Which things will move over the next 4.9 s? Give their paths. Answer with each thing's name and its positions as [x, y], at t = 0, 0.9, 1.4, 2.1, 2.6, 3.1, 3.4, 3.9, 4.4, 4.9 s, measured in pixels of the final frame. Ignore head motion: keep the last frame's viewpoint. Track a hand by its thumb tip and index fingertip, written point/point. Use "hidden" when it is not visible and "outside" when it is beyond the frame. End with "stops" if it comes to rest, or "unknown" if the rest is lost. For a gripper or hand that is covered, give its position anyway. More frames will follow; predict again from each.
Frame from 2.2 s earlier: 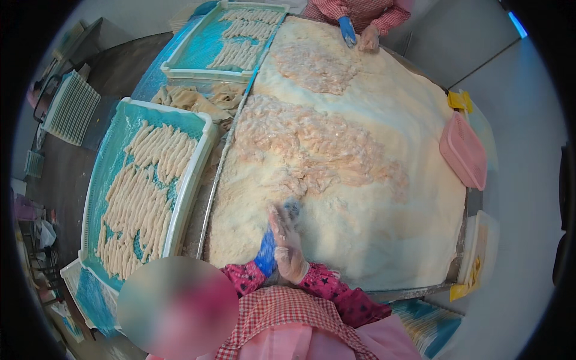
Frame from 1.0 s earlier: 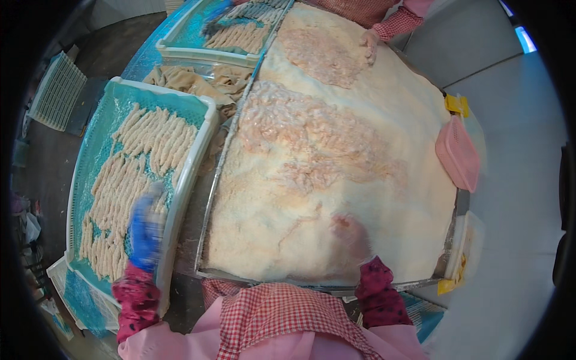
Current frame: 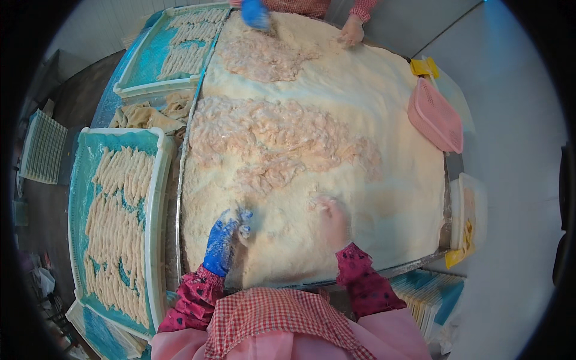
floured chicken strip: [241, 230] [251, 229] [260, 226] [246, 223] [226, 241] [248, 210] [258, 200] [254, 226] [229, 235] [96, 291]
left hand: [233, 218]/[239, 209] [239, 217]/[252, 209] [243, 218]/[267, 206] [239, 228]/[249, 212] [210, 216]/[226, 210] [236, 205]/[240, 180] [247, 218]/[256, 196] [234, 207]/[253, 214] [215, 221]/[230, 215] [77, 284]/[80, 278]
right hand: [320, 210]/[320, 203] [311, 219]/[310, 209] [270, 238]/[264, 223] [243, 247]/[234, 214] [295, 226]/[291, 218] [256, 239]/[251, 212] [257, 225]/[251, 194] [280, 223]/[289, 187] [274, 201]/[277, 177] [291, 189]/[287, 179]

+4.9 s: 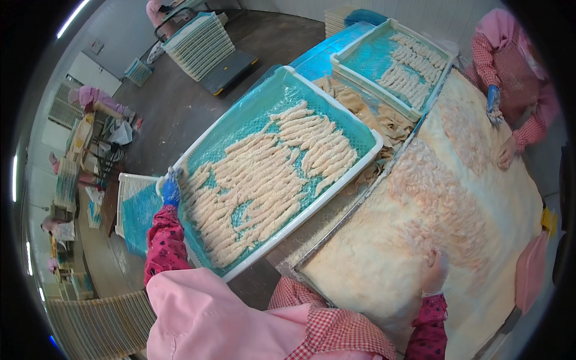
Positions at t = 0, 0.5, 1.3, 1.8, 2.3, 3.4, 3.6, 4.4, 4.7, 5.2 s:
floured chicken strip: hidden hidden [401, 280] [403, 273] [395, 288] [287, 104] [298, 107] stops
floured chicken strip: hidden hidden hidden hidden hidden hidden hidden [387, 277] [384, 253] [383, 275]
left hand: [172, 167]/[178, 165] [223, 161]/[222, 145] [383, 284]/[393, 273] [390, 273]/[398, 261] [397, 276]/[405, 263] [273, 87]/[281, 92] [237, 108]/[246, 115] [376, 277]/[398, 269] [386, 263]/[388, 260] [384, 262]/[393, 263]
right hand: [430, 259]/[434, 249] [412, 287]/[418, 277] [431, 258]/[436, 254] [418, 284]/[431, 276] [396, 281]/[415, 262] [421, 258]/[439, 247] [421, 267]/[434, 257] [424, 283]/[433, 276] [421, 292]/[427, 282] [396, 271]/[412, 256]

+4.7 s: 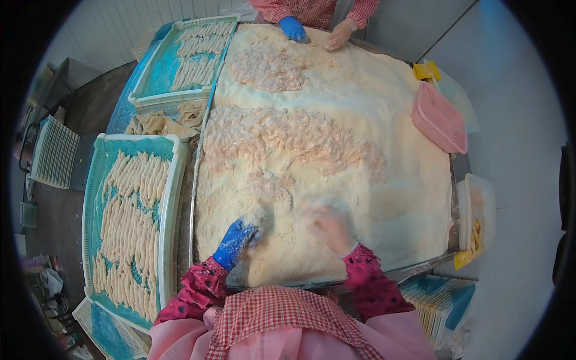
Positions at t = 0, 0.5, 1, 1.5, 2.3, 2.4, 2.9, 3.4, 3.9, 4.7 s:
floured chicken strip: [255, 220] [267, 238] [220, 226] [107, 227] hidden hidden hidden hidden hidden hidden
floured chicken strip: hidden hidden hidden hidden [277, 219] [257, 211] [232, 227] [237, 210] [269, 227] [249, 220]
left hand: [257, 228]/[261, 224] [253, 229]/[267, 222] [194, 213]/[210, 202] [93, 214]/[99, 209] [273, 232]/[275, 215] [257, 216]/[257, 206] [224, 213]/[233, 211] [281, 251]/[274, 218] [269, 239]/[270, 216] [255, 221]/[253, 206]
right hand: [315, 223]/[314, 212] [264, 228]/[266, 206] [295, 235]/[293, 221] [310, 202]/[312, 192] [310, 210]/[316, 198] [327, 199]/[327, 191] [330, 229]/[327, 222] [314, 212]/[321, 188] [294, 215]/[294, 204] [313, 236]/[313, 222]

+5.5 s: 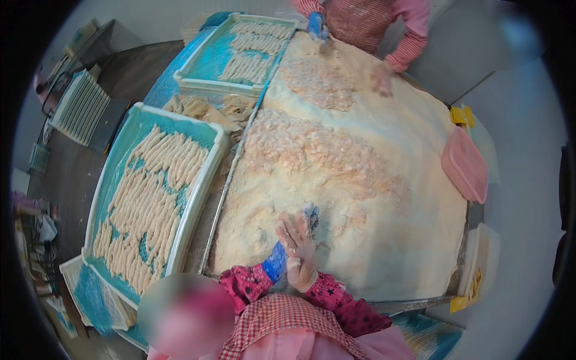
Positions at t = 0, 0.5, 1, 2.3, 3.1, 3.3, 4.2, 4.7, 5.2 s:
floured chicken strip: [295, 229] [251, 215] [120, 189] hidden hidden hidden hidden hidden hidden
floured chicken strip: hidden hidden hidden [268, 221] [258, 241] [231, 205] [144, 146] hidden hidden
floured chicken strip: hidden hidden hidden hidden hidden hidden hidden [259, 223] [282, 225]
left hand: [295, 246]/[297, 224] [224, 196]/[245, 186] [110, 176]/[115, 174] [270, 225]/[275, 218] [252, 227]/[270, 221] [216, 187]/[235, 182] [136, 148]/[137, 138] [260, 229]/[265, 215] [270, 215]/[281, 202]
right hand: [295, 244]/[295, 213] [316, 253]/[314, 245] [321, 231]/[318, 219] [332, 229]/[331, 219] [322, 229]/[325, 217] [317, 230]/[320, 215] [333, 227]/[331, 220] [332, 239]/[332, 232] [298, 243]/[298, 230]

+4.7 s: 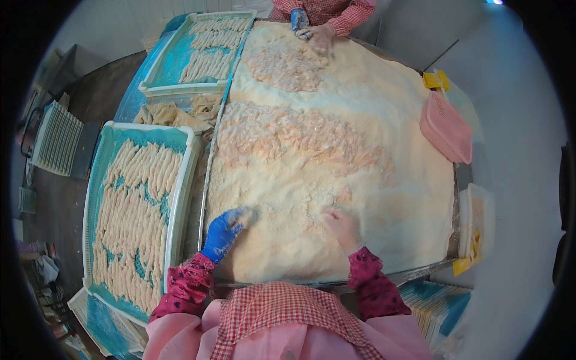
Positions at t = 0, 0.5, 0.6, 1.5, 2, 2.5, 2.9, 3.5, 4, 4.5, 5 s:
floured chicken strip: [245, 218] [267, 216] [261, 214] [262, 218] [134, 165] [117, 162] hidden hidden hidden hidden hidden
floured chicken strip: hidden hidden hidden hidden hidden hidden [308, 200] [282, 216] [278, 217] [253, 215] [270, 231]
left hand: [247, 223]/[249, 208] [253, 207]/[263, 193] [250, 205]/[263, 189] [249, 198]/[267, 209] [115, 166]/[132, 158] [105, 162]/[108, 156] [172, 180]/[170, 160] [270, 232]/[271, 211] [265, 233]/[267, 209] [249, 208]/[254, 201] [277, 230]/[275, 208]
right hand: [320, 220]/[319, 214] [285, 231]/[284, 217] [278, 239]/[275, 221] [313, 204]/[319, 175] [306, 212]/[301, 184] [383, 198]/[382, 193] [301, 204]/[304, 194] [292, 220]/[296, 208] [294, 230]/[293, 213] [321, 206]/[319, 196] [277, 241]/[267, 214]

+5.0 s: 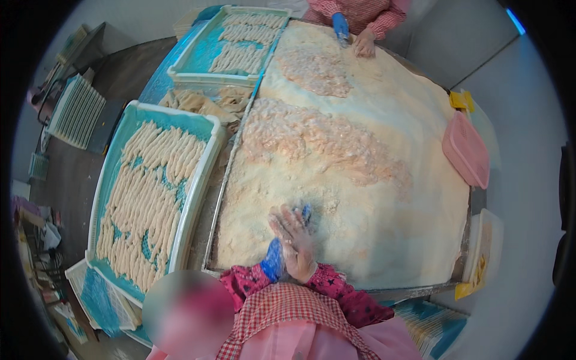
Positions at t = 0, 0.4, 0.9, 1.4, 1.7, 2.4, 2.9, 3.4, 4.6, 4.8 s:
floured chicken strip: [286, 229] [259, 226] [113, 177] [116, 197] hidden hidden hidden hidden hidden hidden
floured chicken strip: hidden hidden hidden hidden hidden [291, 213] [274, 218] [302, 222] [139, 136] [148, 128]
left hand: [293, 229]/[294, 207] [247, 218]/[260, 210] [106, 177]/[114, 168] [109, 182]/[115, 181] [102, 210]/[100, 204] [288, 226]/[290, 209] [267, 210]/[278, 205] [276, 217]/[284, 195] [131, 126]/[132, 122] [145, 116]/[147, 108]
right hand: [293, 240]/[286, 213] [299, 229]/[303, 211] [296, 211]/[291, 203] [265, 201]/[258, 197] [317, 209]/[315, 205] [357, 223]/[358, 212] [327, 215]/[323, 208] [292, 228]/[293, 203] [349, 185]/[349, 180] [328, 215]/[326, 203]

